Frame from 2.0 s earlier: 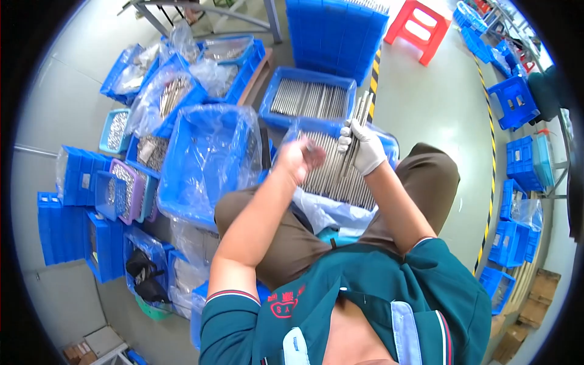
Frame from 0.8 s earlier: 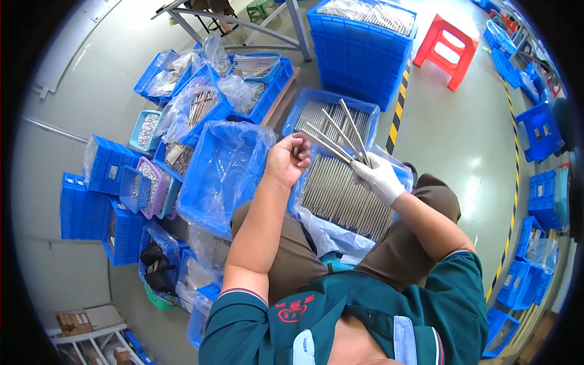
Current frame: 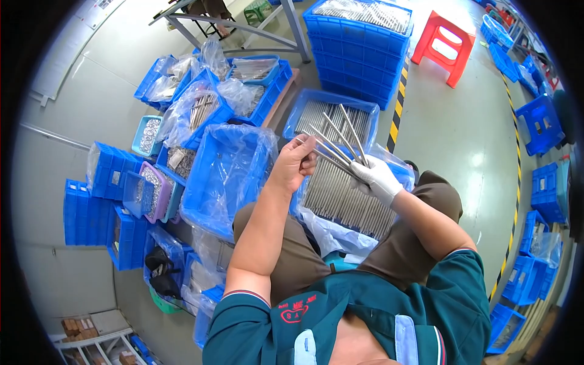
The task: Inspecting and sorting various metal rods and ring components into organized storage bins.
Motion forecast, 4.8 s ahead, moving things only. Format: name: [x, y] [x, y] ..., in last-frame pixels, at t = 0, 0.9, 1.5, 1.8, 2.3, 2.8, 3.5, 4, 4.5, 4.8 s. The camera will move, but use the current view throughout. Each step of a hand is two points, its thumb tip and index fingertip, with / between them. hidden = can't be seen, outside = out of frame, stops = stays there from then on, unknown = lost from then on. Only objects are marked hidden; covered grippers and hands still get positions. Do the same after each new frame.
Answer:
bunch of steel rods: [339, 146] [358, 139] [398, 126] [393, 131] [375, 162] [335, 198] [344, 142] [346, 146] [342, 153] [343, 155]
left hand: [313, 141]/[314, 142] [369, 170]/[365, 164] [342, 159]/[342, 161] [347, 142]/[369, 139] [345, 163]/[347, 176] [321, 155]/[317, 159] [306, 147]/[308, 139] [295, 133]/[308, 141] [300, 146]/[305, 146] [313, 153]/[315, 153]
right hand: [353, 163]/[353, 170] [365, 142]/[350, 154] [381, 125]/[380, 132] [359, 142]/[360, 144] [418, 115]/[401, 114] [349, 202]/[347, 221] [358, 165]/[361, 173] [361, 169]/[362, 171] [359, 171]/[364, 166] [357, 173]/[363, 170]

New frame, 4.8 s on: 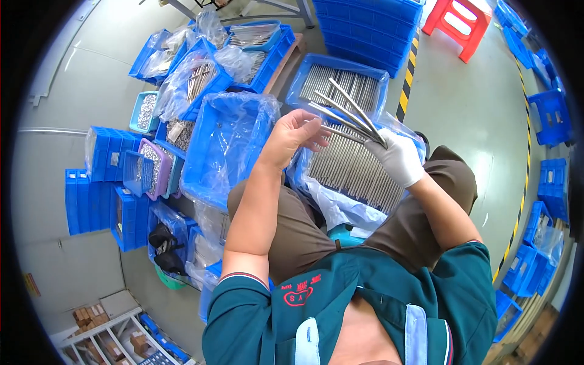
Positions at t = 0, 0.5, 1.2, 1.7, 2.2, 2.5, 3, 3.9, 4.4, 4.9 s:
bunch of steel rods: [352, 124] [345, 132] [345, 135] [342, 135] [342, 140] [340, 136] [344, 137] [336, 152] stops
left hand: [319, 121]/[321, 121] [298, 109]/[308, 115] [307, 123]/[312, 115] [312, 121]/[315, 120] [285, 104]/[296, 107] [296, 111]/[309, 115] [304, 118]/[307, 115] [296, 112]/[304, 119] [303, 119]/[307, 117] [315, 127]/[316, 126]
right hand: [368, 145]/[373, 141] [365, 150]/[367, 151] [363, 154]/[366, 156] [360, 155]/[362, 154] [361, 152]/[363, 158] [360, 146]/[365, 153] [362, 148]/[367, 152] [358, 157]/[361, 157] [357, 159]/[362, 159] [357, 159]/[366, 162]

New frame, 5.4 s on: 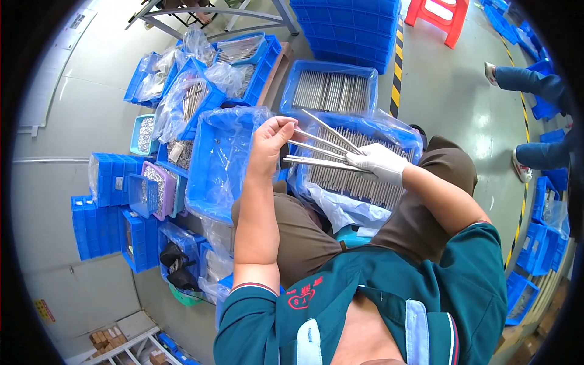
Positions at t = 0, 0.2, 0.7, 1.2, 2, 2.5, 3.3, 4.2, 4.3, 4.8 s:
bunch of steel rods: [328, 156] [331, 152] [334, 154] [330, 161] [325, 181] [327, 186] [321, 178] [351, 89] [345, 90] [347, 92]
single steel rod: hidden hidden hidden [332, 136] [327, 152] [330, 156] [325, 152] [283, 125] stops
small metal ring gauge: hidden hidden hidden [290, 135] [293, 131] [296, 133] hidden [233, 129] stops
left hand: [290, 122]/[296, 123] [288, 123]/[292, 127] [298, 128]/[299, 133] [291, 136]/[294, 131] [292, 126]/[296, 128] [296, 136]/[303, 127] [288, 120]/[297, 126] [222, 126]/[236, 124] stops
right hand: [348, 155]/[357, 169] [350, 154]/[359, 153] [351, 155]/[360, 157] [348, 162]/[352, 170] [344, 172]/[356, 178] [345, 178]/[356, 184] [341, 176]/[352, 188] [355, 98]/[352, 100] [349, 98]/[346, 100] [355, 104]/[358, 107]

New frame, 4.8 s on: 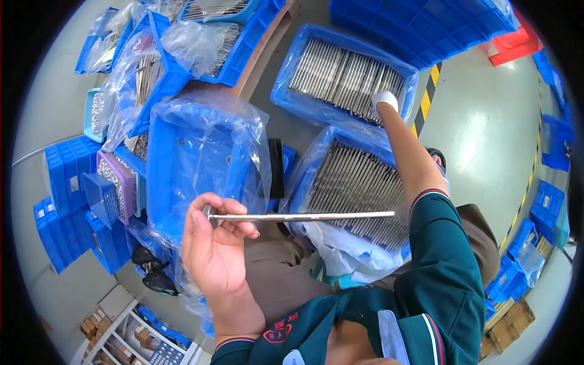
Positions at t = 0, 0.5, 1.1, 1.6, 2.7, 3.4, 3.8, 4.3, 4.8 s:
single steel rod: [302, 216] [291, 198] [302, 268] [315, 227] [222, 213] [138, 93] [143, 81] hidden hidden
small metal ring gauge: [209, 214] [225, 230] [251, 255] [281, 230] hidden hidden hidden hidden [382, 258]
left hand: [189, 212]/[215, 199] [220, 198]/[236, 187] [220, 245]/[258, 249] [307, 264]/[322, 255] [250, 217]/[243, 213] [125, 111]/[139, 98] [126, 101]/[134, 102] [290, 167]/[297, 170] [363, 257]/[378, 247]
right hand: [375, 97]/[377, 100] [318, 200]/[321, 189] [317, 262]/[330, 274] [352, 242]/[345, 224] [432, 242]/[430, 239] [404, 217]/[405, 218] [405, 216]/[406, 217] [391, 222]/[400, 204] [362, 263]/[363, 241]

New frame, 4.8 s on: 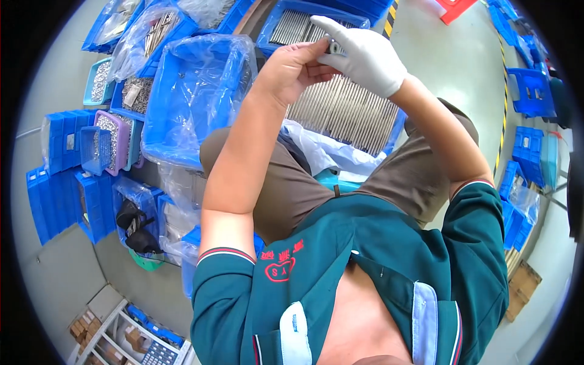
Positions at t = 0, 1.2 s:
small metal ring gauge: [335, 46] [272, 31]
left hand: [320, 42]/[332, 47] [260, 31]/[270, 34]
right hand: [323, 55]/[312, 18] [372, 119]/[379, 122]

